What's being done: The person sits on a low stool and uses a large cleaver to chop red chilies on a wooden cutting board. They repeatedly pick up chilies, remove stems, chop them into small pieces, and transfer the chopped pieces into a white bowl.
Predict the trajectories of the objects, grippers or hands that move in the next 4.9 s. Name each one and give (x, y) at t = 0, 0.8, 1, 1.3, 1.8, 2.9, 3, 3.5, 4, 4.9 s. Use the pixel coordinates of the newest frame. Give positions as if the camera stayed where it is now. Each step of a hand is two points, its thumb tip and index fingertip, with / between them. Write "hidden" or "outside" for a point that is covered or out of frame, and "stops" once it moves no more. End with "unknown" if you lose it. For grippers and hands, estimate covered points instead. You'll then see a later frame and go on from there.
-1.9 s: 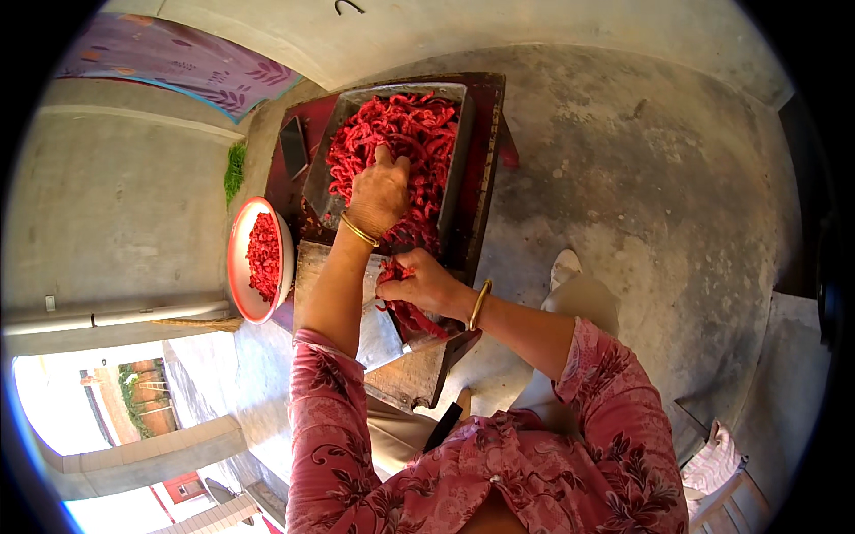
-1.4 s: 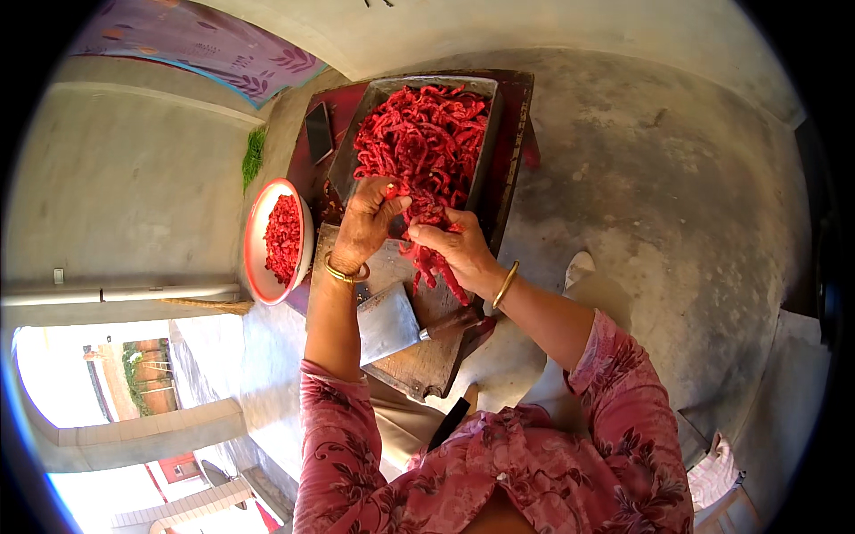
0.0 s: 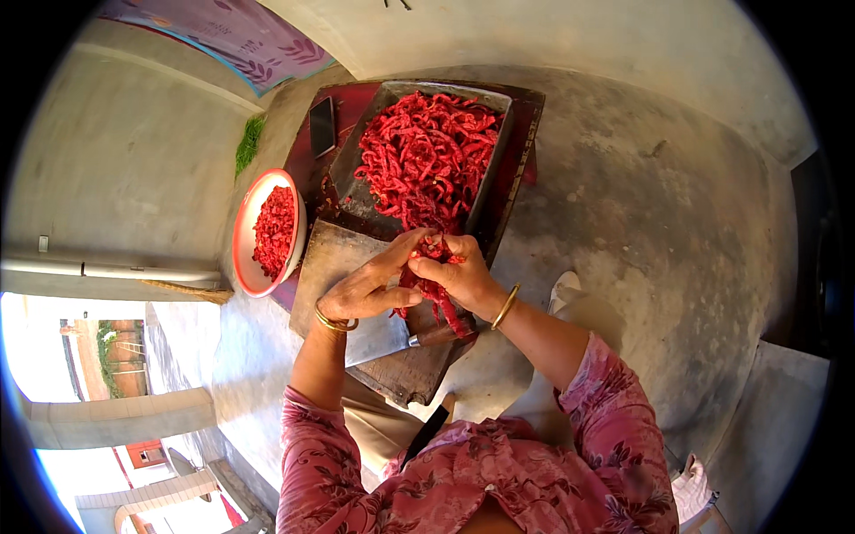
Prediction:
bunch of red chilies: (427, 278) (416, 290) (416, 287) (418, 278) (418, 272) (419, 277) (417, 280) (413, 299) (410, 304) (418, 272)
left hand: (414, 287)/(427, 235) (370, 181)/(369, 178) (363, 166)/(366, 165) (374, 178)/(373, 177) (397, 249)/(398, 240) (391, 255)/(389, 239) (394, 259)/(393, 242) (394, 269)/(401, 258) (400, 225)/(391, 217) (384, 261)/(397, 241)
right hand: (417, 261)/(410, 259) (400, 282)/(404, 284) (402, 277)/(404, 279) (403, 266)/(403, 267) (407, 254)/(406, 249) (404, 261)/(403, 260) (402, 263)/(400, 261) (401, 289)/(395, 282) (394, 295)/(393, 291) (415, 250)/(410, 250)

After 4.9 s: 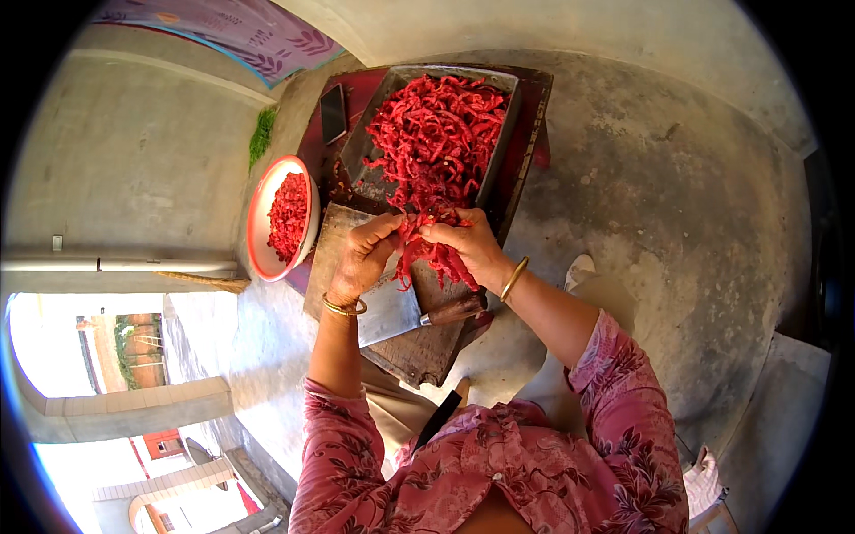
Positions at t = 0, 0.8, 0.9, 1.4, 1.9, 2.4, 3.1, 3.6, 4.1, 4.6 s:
bunch of red chilies: (430, 251) (438, 259) (436, 262) (403, 301) (371, 338) (337, 315) (328, 290) (391, 280) (392, 293) (395, 298)
large cleaver with wooden handle: (395, 311) (395, 311) (395, 311) (395, 311) (395, 311) (395, 311) (420, 285) (451, 240) (448, 246) (440, 242)
left hand: (396, 241)/(408, 220) (406, 250)/(409, 241) (407, 252)/(410, 239) (409, 310)/(383, 274) (390, 337)/(347, 312) (346, 308)/(333, 291) (327, 287)/(320, 274) (390, 287)/(375, 260) (396, 295)/(378, 268) (399, 299)/(386, 277)
right hand: (426, 229)/(422, 228) (418, 243)/(417, 237) (419, 245)/(418, 241) (389, 280)/(384, 277) (346, 315)/(346, 314) (332, 323)/(332, 317) (457, 306)/(434, 299) (478, 310)/(496, 308) (463, 308)/(475, 299) (464, 307)/(468, 301)

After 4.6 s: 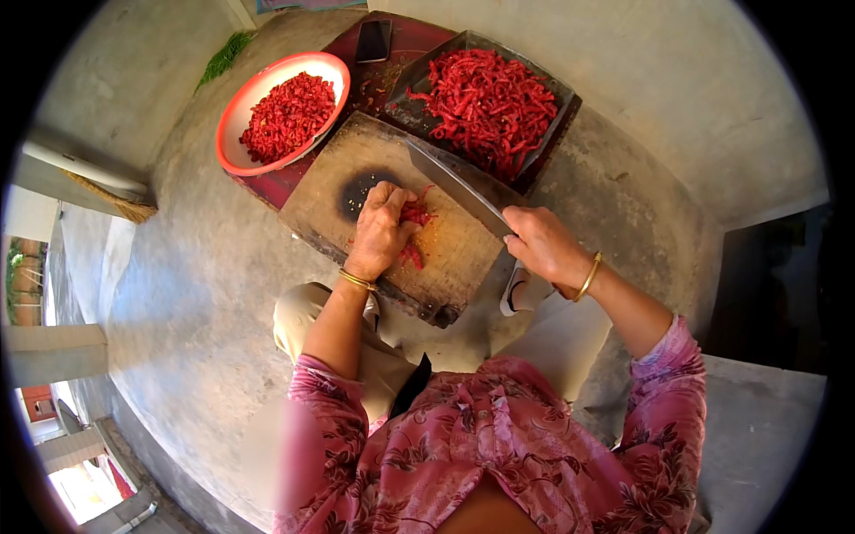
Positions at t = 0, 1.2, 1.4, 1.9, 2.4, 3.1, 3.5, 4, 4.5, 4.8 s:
bunch of red chilies: (412, 224) (421, 240) (422, 241) (428, 250) (424, 249) (428, 255) (423, 251) (426, 259) (422, 247) (423, 251)
large cleaver with wooden handle: (462, 187) (461, 189) (452, 188) (426, 196) (424, 198) (389, 178) (429, 209) (396, 192) (400, 172) (433, 214)
left hand: (414, 227)/(412, 199) (421, 225)/(423, 214) (421, 225)/(425, 219) (424, 231)/(428, 223) (422, 230)/(425, 220) (423, 237)/(429, 226) (420, 233)/(420, 224) (424, 238)/(425, 229) (415, 239)/(416, 228) (415, 239)/(415, 230)
right hand: (513, 238)/(520, 232) (509, 246)/(511, 234) (509, 245)/(499, 222) (492, 245)/(471, 206) (495, 249)/(474, 211) (454, 221)/(438, 191) (490, 258)/(477, 226) (459, 242)/(449, 218) (460, 229)/(445, 194) (486, 268)/(473, 233)

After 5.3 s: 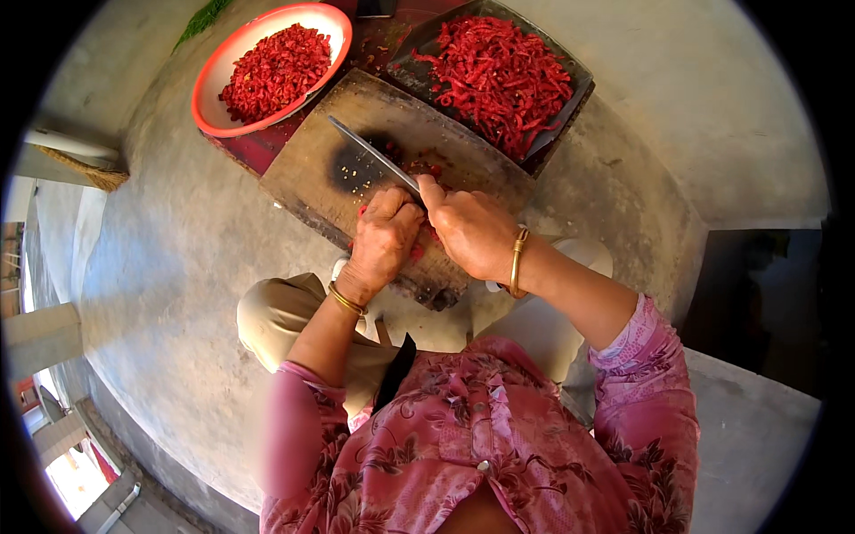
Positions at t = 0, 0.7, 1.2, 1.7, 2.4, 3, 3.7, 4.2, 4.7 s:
bunch of red chilies: (418, 243) (409, 220) (409, 220) (408, 223) (408, 223) (411, 229) (411, 210) (350, 237) (353, 245)
large cleaver with wooden handle: (378, 156) (378, 150) (394, 154) (418, 192) (400, 155) (420, 195) (406, 156) (434, 193) (383, 153)
right hand: (445, 219)/(433, 180) (432, 195)/(425, 176) (449, 204)/(442, 175) (498, 248)/(466, 192) (460, 207)/(435, 153) (487, 242)/(457, 189) (469, 209)/(447, 159) (496, 259)/(478, 199) (449, 214)/(429, 158)

